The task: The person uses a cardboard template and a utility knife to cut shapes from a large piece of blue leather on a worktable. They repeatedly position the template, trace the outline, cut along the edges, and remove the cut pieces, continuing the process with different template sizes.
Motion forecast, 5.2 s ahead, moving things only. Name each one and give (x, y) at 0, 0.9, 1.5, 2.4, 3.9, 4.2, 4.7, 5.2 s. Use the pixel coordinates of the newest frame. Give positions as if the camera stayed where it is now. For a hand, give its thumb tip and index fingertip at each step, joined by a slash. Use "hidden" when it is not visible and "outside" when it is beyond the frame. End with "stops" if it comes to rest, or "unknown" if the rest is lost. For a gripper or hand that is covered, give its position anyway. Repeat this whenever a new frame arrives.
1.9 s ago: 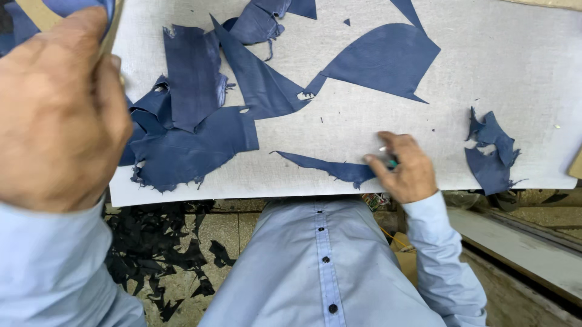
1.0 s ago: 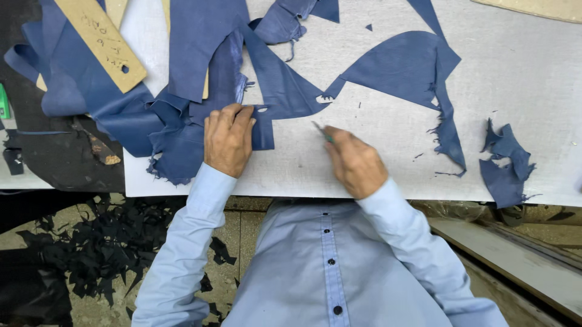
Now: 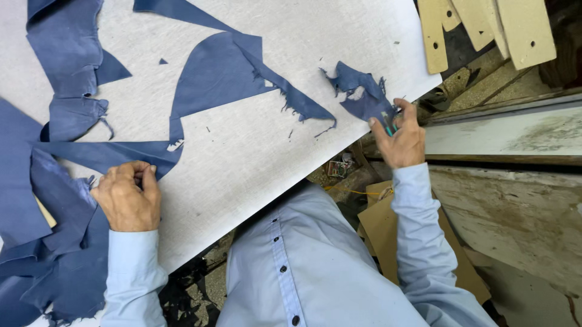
green utility knife: (388, 126) (259, 76) (339, 98) hidden (221, 70) (158, 61) (175, 55) (317, 88)
long ragged blue leather piece: (64, 186) (64, 186) (64, 186) hidden (124, 164) (129, 173) (126, 175) (208, 186)
small torn blue leather scrap: (364, 94) (250, 114) hidden hidden hidden hidden hidden hidden
curved blue leather offcut: (216, 73) (207, 82) (284, 124) (279, 131) hidden hidden hidden hidden
pointed blue leather offcut: (118, 154) (130, 156) hidden hidden hidden hidden hidden hidden
left hand: (151, 169)/(147, 170) (140, 163)/(125, 166) (296, 146)/(264, 99) (248, 126)/(248, 127) (140, 221)/(136, 204) (133, 229)/(124, 211) (142, 223)/(137, 202) (215, 226)/(209, 205)
right hand: (371, 120)/(395, 99) (250, 81)/(258, 79) (322, 104)/(340, 91) unknown

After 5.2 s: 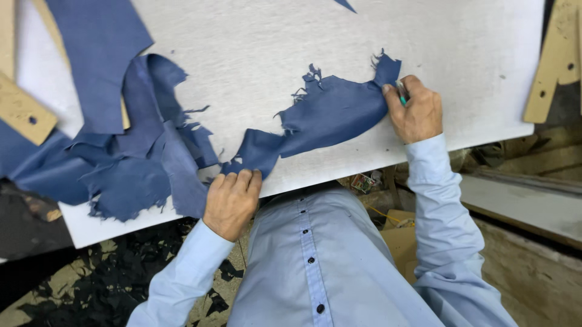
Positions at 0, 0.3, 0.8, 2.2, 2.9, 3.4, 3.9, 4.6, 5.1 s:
green utility knife: (402, 95) (398, 113) (404, 117) (507, 109) (556, 107) (565, 70) (542, 149) (401, 109) (410, 100)
short cardboard template with hole: (574, 49) (574, 49) (574, 49) (574, 49) (574, 49) (569, 33) (544, 55) (338, 132) (336, 132)
long ragged blue leather piece: (255, 150) (259, 155) (295, 123) (289, 132) (284, 119) (292, 125) (278, 135) (256, 153) (261, 154)
long cardboard template marked 3XL: (547, 64) (547, 64) (547, 64) (538, 45) (541, 51) stops
left hand: (252, 189)/(254, 167) (345, 184)/(325, 131) (394, 164)/(378, 101) (320, 171)/(283, 126) (277, 175)/(239, 140) (309, 164)/(269, 132) (311, 192)/(269, 157) (345, 182)/(321, 142) (369, 192)/(346, 138)
right hand: (384, 84)/(395, 94) (391, 104)/(401, 105) (404, 113)/(413, 107) (481, 110)/(505, 92) (545, 93)/(565, 87) (535, 64)/(561, 52) (512, 113)/(511, 101) (380, 105)/(393, 90) (396, 97)/(408, 98)

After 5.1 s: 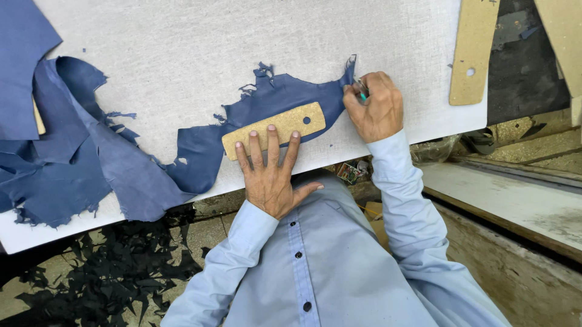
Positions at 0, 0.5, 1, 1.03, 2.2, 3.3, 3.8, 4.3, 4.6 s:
green utility knife: (361, 92) (377, 106) (384, 111) (381, 112) (353, 82) hidden (357, 98) (358, 111) (345, 94)
short cardboard template with hole: (274, 130) (294, 122) (296, 118) (296, 118) (297, 118) (280, 120) (281, 125) (294, 113) (299, 113)
left hand: (324, 189)/(296, 133) (348, 183)/(316, 124) (349, 178)/(318, 120) (350, 178)/(318, 119) (347, 181)/(320, 121) (340, 180)/(319, 125) (335, 188)/(313, 133) (316, 145)/(321, 109) (305, 125)/(333, 100)
right hand: (347, 89)/(359, 90) (369, 102)/(378, 95) (377, 113)/(382, 93) (374, 113)/(379, 93) (345, 81)/(343, 61) (272, 108)/(260, 101) (304, 113)/(295, 101) (361, 115)/(363, 102) (348, 107)/(349, 93)

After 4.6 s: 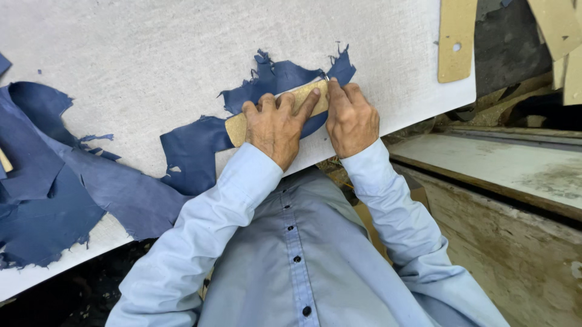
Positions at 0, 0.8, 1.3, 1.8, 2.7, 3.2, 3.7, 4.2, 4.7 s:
green utility knife: (329, 83) (247, 153) (255, 151) (264, 149) (384, 111) (305, 115) (257, 113) (347, 80) (339, 113)
short cardboard template with hole: (284, 107) (295, 109) (300, 110) (298, 109) (311, 135) (290, 149) stops
long ragged blue leather piece: (186, 159) (186, 159) (186, 159) (186, 159) (186, 159) (116, 200) (133, 200) (131, 200) (127, 192)
rectangular blue leather strip: hidden hidden hidden hidden (282, 113) (259, 121) (253, 130) (264, 123) (259, 112)
left hand: (291, 120)/(317, 90) (278, 104)/(318, 86) (284, 107)/(323, 91) (278, 126)/(319, 93) (297, 156)/(306, 129) (219, 142)/(191, 117) (220, 148)/(232, 131) (228, 148)/(235, 130) (228, 133)/(215, 130)
right hand: (333, 96)/(333, 81) (248, 158)/(246, 144) (257, 169)/(251, 150) (280, 154)/(264, 146) (360, 103)/(368, 86) (291, 121)/(287, 99) (259, 116)/(242, 111) (282, 100)/(272, 95) (319, 110)/(328, 88)

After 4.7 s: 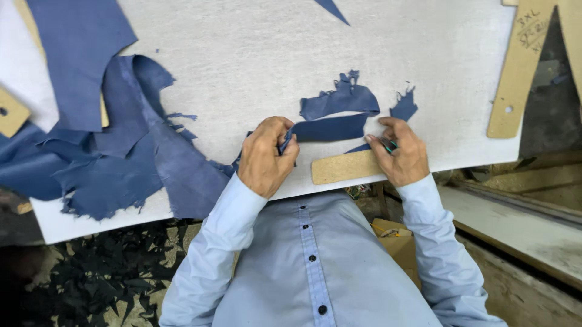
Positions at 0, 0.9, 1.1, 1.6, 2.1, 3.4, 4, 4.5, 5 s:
green utility knife: (388, 145) (268, 152) (278, 158) (434, 138) (426, 127) (431, 109) (465, 94) (278, 186) (462, 148)
short cardboard template with hole: (351, 166) (351, 166) (351, 166) (351, 166) (351, 166) (396, 90) (466, 64) (474, 77) (474, 77)
long ragged blue leather piece: (186, 173) (186, 173) (186, 173) (186, 173) (186, 173) (186, 173) (186, 173) (208, 153) (286, 124)
rectangular blue leather strip: (327, 128) (67, 168) (69, 169) hidden hidden hidden hidden hidden hidden
jagged blue leather offcut: (341, 100) (221, 164) (258, 151) (394, 101) (404, 110) (402, 111) hidden hidden hidden
thin blue leather sliver: (358, 148) (358, 148) (358, 148) (358, 148) (358, 148) (358, 148) (389, 214) hidden hidden
left hand: (292, 140)/(282, 135) (58, 165)/(48, 152) (37, 166)/(28, 155) unknown
right hand: (370, 138)/(384, 121) (249, 163)/(261, 130) (225, 160)/(223, 136) (409, 117)/(417, 114) (408, 121)/(419, 105) (408, 114)/(404, 98) (420, 91)/(439, 69) (272, 189)/(263, 169) (427, 152)/(422, 140)

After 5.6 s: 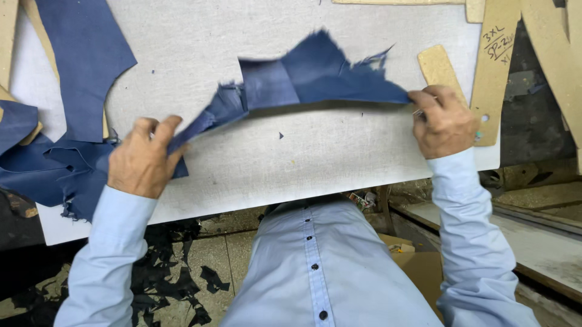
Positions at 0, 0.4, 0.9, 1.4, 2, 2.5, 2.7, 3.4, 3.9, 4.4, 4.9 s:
green utility knife: (423, 114) (449, 174) (423, 191) (377, 186) (431, 165) (480, 146) (500, 138) (384, 168) (380, 176) (398, 190) (360, 197)
short cardboard template with hole: (441, 75) (441, 75) (441, 75) (441, 75) (441, 75) (447, 90) (449, 81) (335, 127) stops
long ragged blue leather piece: (291, 80) (300, 117) (303, 117) (294, 126) (290, 124) (297, 119) (296, 122) (300, 105) stops
left hand: (180, 146)/(173, 120) (199, 202)/(208, 179) (269, 147)/(265, 118) (298, 206)/(287, 180) (391, 191)/(374, 124) (342, 194)/(306, 137) (347, 201)/(304, 147) (300, 151)/(296, 136) (297, 150)/(286, 139) (304, 154)/(292, 135) (350, 189)/(348, 140)
right hand: (422, 98)/(417, 92) (401, 150)/(396, 135) (349, 165)/(368, 130) (306, 179)/(322, 134) (437, 143)/(472, 128) (451, 130)/(473, 125) (469, 117)/(483, 116) (377, 157)/(380, 139) (374, 163)/(375, 144) (387, 181)/(397, 171) (357, 209)/(362, 191)

